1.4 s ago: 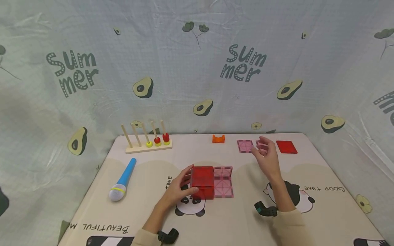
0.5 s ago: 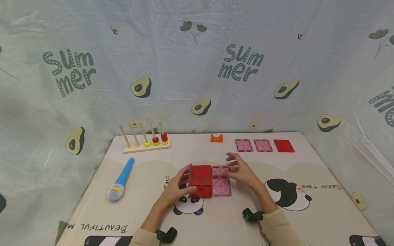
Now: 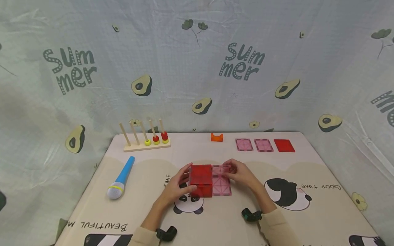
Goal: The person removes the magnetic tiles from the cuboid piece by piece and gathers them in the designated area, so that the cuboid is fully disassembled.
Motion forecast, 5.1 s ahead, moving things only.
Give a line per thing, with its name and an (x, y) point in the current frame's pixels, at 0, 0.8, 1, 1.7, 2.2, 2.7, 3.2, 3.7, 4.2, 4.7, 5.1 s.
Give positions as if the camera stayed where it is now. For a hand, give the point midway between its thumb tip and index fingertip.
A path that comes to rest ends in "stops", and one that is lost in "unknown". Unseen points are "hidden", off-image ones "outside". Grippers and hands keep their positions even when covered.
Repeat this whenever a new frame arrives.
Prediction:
pink square magnetic tile: (220, 170) (221, 170) (221, 170) (222, 169) (222, 167) (226, 161) (230, 159) (239, 158) (247, 159) (251, 162) (249, 162)
right hand: (221, 171) (222, 173) (222, 173) (222, 172) (223, 170) (226, 166) (232, 159) (242, 156) (250, 157) (255, 160) (254, 161)

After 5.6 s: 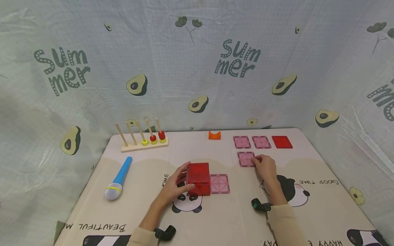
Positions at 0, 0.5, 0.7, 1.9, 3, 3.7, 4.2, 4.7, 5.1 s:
pink square magnetic tile: (220, 184) (220, 184) (220, 184) (220, 184) (219, 184) (221, 181) (220, 180) (220, 177) (222, 174)
right hand: (251, 158) (253, 155) (251, 152) (225, 169) (220, 185) (221, 181) (222, 176) (225, 173) (226, 170)

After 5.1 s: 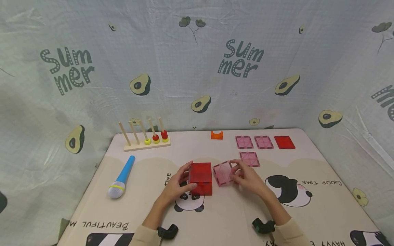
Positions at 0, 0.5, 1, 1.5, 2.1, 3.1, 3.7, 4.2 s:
pink square magnetic tile: (225, 174) (235, 163) (252, 156) (266, 153) (271, 157) stops
right hand: (228, 170) (239, 161) (257, 154) (272, 150) (278, 155) (275, 160) (277, 155) (270, 147)

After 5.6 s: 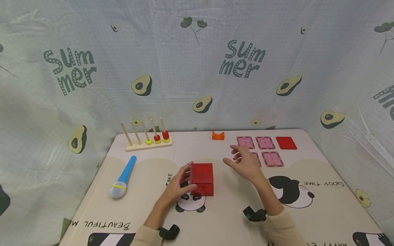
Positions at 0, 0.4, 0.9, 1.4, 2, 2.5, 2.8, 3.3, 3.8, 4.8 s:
red square magnetic tile: (202, 174) (202, 174) (202, 174) (202, 173) (203, 173) (202, 173) (202, 171) (202, 171) (207, 167) (220, 153)
right hand: (225, 154) (211, 163) (206, 171) (205, 173) (205, 173) (205, 172) (205, 171) (204, 170) (209, 164) (225, 153)

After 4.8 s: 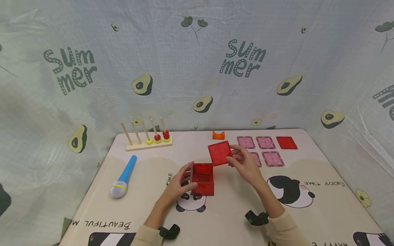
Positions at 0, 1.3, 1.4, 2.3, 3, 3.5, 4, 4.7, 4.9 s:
red square magnetic tile: (220, 153) (281, 146) (284, 146) (297, 154) (297, 158) stops
right hand: (225, 153) (286, 146) (290, 146) (304, 153) (301, 158) (297, 161) (298, 161) (303, 156) (304, 153)

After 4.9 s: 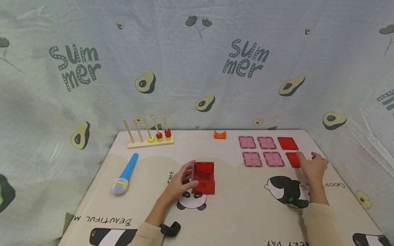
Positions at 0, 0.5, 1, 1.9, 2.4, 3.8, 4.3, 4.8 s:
right hand: (305, 154) (300, 146) (289, 142) (247, 148) (221, 163) (206, 189) stops

